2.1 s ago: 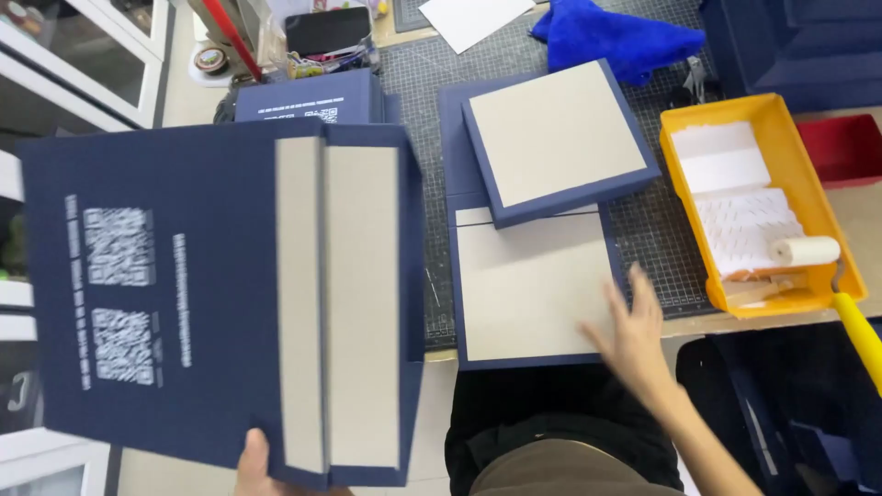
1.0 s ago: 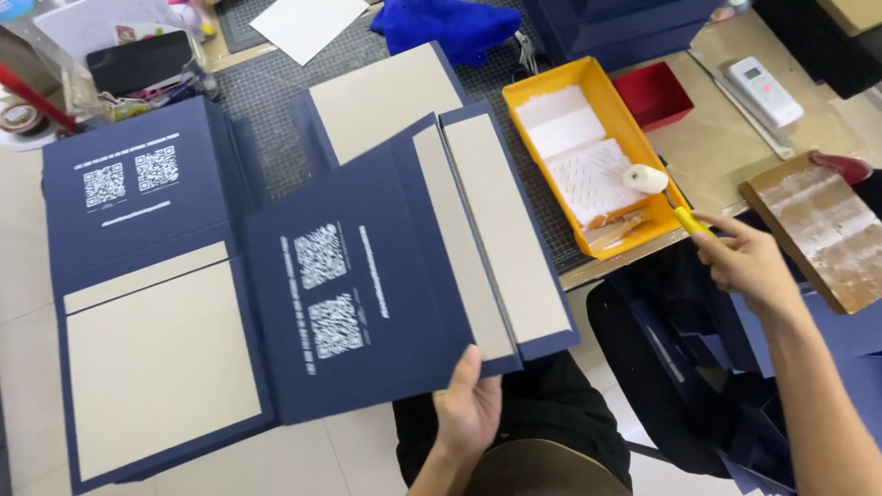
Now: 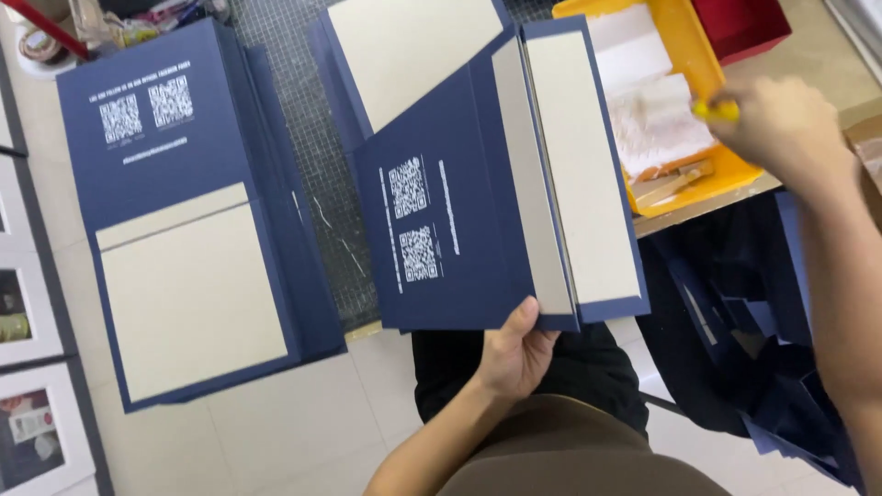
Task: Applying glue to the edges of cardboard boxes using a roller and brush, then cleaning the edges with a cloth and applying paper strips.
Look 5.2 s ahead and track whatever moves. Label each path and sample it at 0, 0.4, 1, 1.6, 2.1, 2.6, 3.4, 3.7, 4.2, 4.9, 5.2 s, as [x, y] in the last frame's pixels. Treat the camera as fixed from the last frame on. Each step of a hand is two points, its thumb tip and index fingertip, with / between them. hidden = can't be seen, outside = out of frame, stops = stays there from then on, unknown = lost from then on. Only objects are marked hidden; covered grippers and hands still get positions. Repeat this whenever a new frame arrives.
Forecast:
navy cardboard box with QR codes: [496, 193] [500, 202] [505, 207] [534, 193] [533, 199] stops
glue roller with yellow handle: [706, 110] [723, 103] [720, 128] [786, 185] [673, 68] outside [691, 74] [696, 81] [752, 250] [752, 275] [741, 262]
left hand: [532, 299]/[546, 261] [531, 303]/[541, 263] [536, 302]/[534, 254] [589, 274]/[597, 243] [591, 272]/[600, 236] [595, 269]/[604, 236] [596, 267]/[603, 236] [592, 267]/[607, 237] [596, 266]/[612, 259] [590, 266]/[602, 237] [589, 267]/[605, 240]
right hand: [709, 121]/[714, 117] [717, 108]/[734, 102] [723, 128]/[716, 110] [848, 236]/[846, 186] [768, 127]/[717, 104] [683, 35]/[665, 14] [706, 91]/[708, 57] [736, 125]/[701, 70] [794, 322]/[787, 265] [803, 378]/[796, 314] [787, 367]/[783, 309]

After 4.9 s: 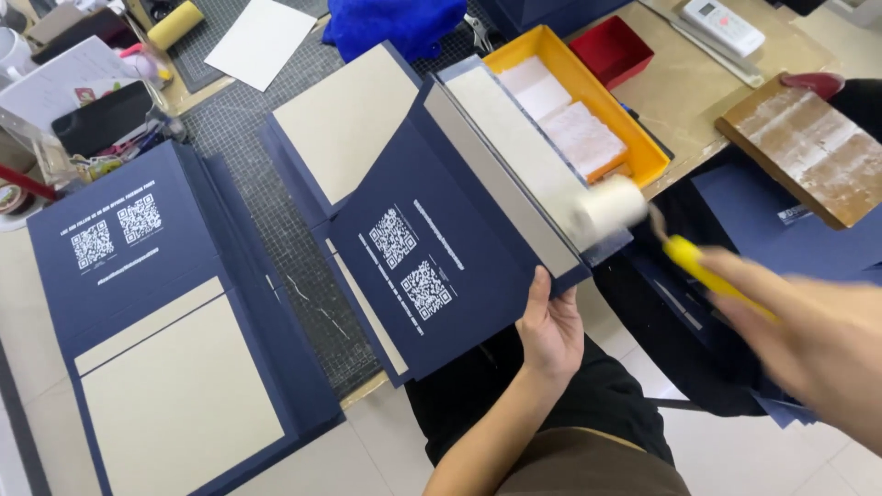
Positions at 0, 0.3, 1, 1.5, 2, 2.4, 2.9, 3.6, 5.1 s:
glue roller with yellow handle: [671, 245] [655, 236] [687, 281] [506, 70] [670, 223] [522, 20] [523, 69] [712, 264] [745, 216]
right hand: [739, 320]/[713, 267] [718, 312]/[697, 264] [729, 332]/[694, 268] [538, 91]/[525, 66] [729, 264]/[693, 216] [537, 31]/[534, 13] [557, 98]/[549, 73] [780, 314]/[753, 264] [760, 294]/[723, 247]

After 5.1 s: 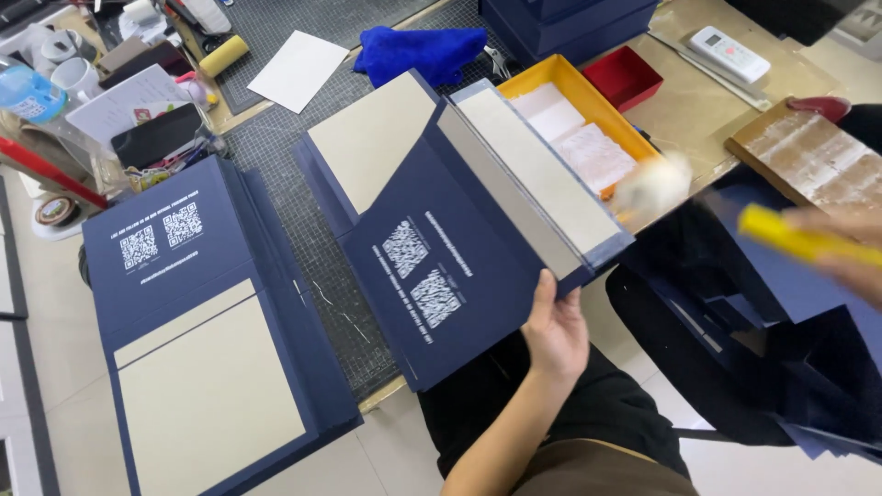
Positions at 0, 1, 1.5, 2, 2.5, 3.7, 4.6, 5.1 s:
navy cardboard box with QR codes: [482, 231] [447, 253] [450, 252] [449, 252] [450, 250] [448, 254] stops
glue roller with yellow handle: [744, 220] [646, 165] stops
wooden-handled glue brush: hidden [603, 212] [641, 179] [626, 193] [623, 197] [622, 201] [627, 200] [649, 184]
left hand: [544, 278]/[549, 255] [407, 337]/[414, 327] [409, 335]/[427, 330] stops
right hand: [763, 294]/[725, 250] [608, 215]/[593, 222] [667, 166]/[665, 154] [640, 181]/[635, 178] [627, 176]/[623, 184] [619, 190]/[618, 191] [633, 178]/[639, 183] [663, 170]/[680, 154]

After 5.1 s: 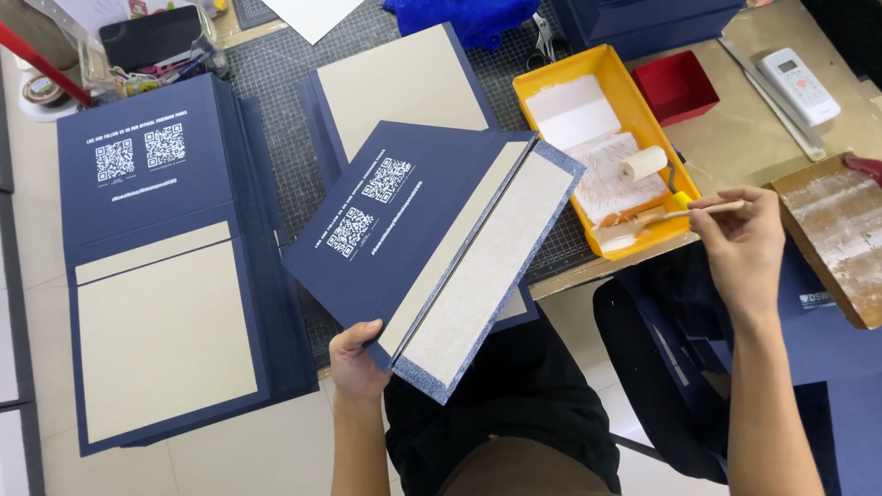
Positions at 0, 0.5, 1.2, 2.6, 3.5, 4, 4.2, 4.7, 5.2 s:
wooden-handled glue brush: [671, 216] [693, 218] [519, 372] [498, 403] [547, 341] [515, 340] [523, 289] [498, 324] [457, 319]
left hand: [378, 324]/[397, 317] [324, 365]/[384, 310] [455, 382]/[405, 339] [456, 377]/[406, 338] stops
right hand: [692, 210]/[716, 197] [735, 203]/[729, 218] [501, 372]/[497, 353] [479, 409]/[475, 389] [535, 346]/[519, 338] [504, 333]/[491, 329] [503, 307]/[505, 307] [476, 319]/[475, 317] [443, 327]/[448, 336]

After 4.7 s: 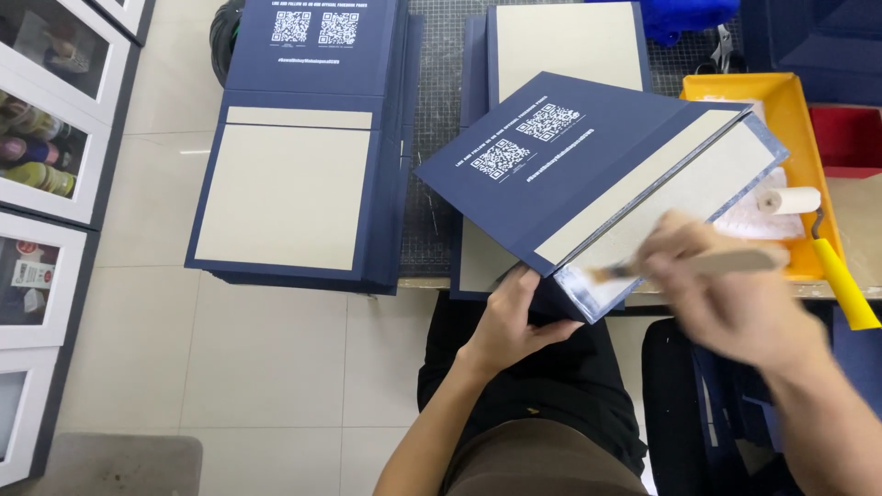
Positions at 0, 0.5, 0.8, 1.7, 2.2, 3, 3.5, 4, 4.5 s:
wooden-handled glue brush: [678, 266] [632, 250] [642, 262] [677, 249] [686, 290] [816, 212] [629, 321] [672, 338] [699, 300]
right hand: [658, 254]/[649, 256] [617, 252]/[611, 265] [637, 248]/[624, 254] [659, 255]/[649, 260] [679, 299]/[669, 307] [796, 205]/[783, 213] [589, 331]/[609, 306] [642, 346]/[647, 334] [679, 301]/[668, 300]

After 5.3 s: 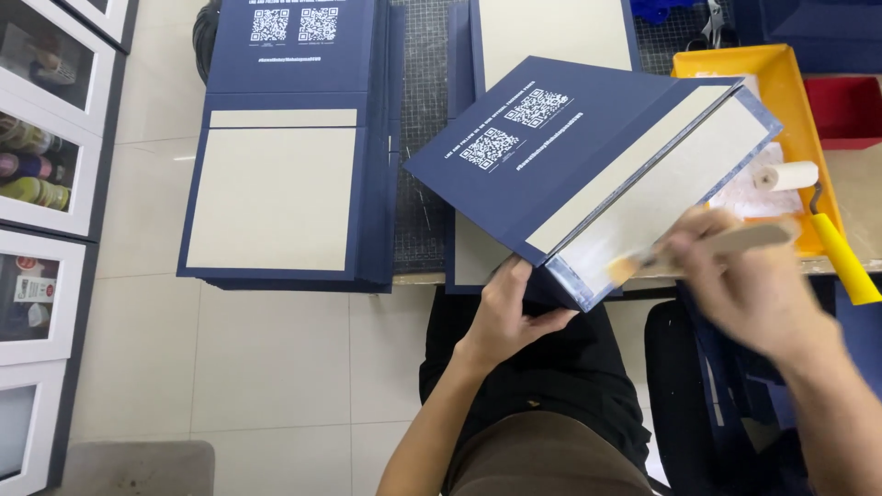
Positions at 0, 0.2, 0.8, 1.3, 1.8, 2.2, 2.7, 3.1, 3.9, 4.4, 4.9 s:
wooden-handled glue brush: [700, 248] [712, 262] [642, 268] [626, 246] [734, 149] [659, 241] [729, 246] [757, 186] [833, 198] [628, 303] [726, 353]
right hand: [672, 252]/[663, 260] [687, 240]/[679, 234] [623, 266]/[618, 266] [604, 248]/[596, 254] [710, 143]/[717, 151] [645, 245]/[638, 254] [730, 215]/[710, 220] [742, 181]/[738, 183] [856, 174]/[844, 175] [592, 306]/[601, 296] [673, 365]/[671, 356]

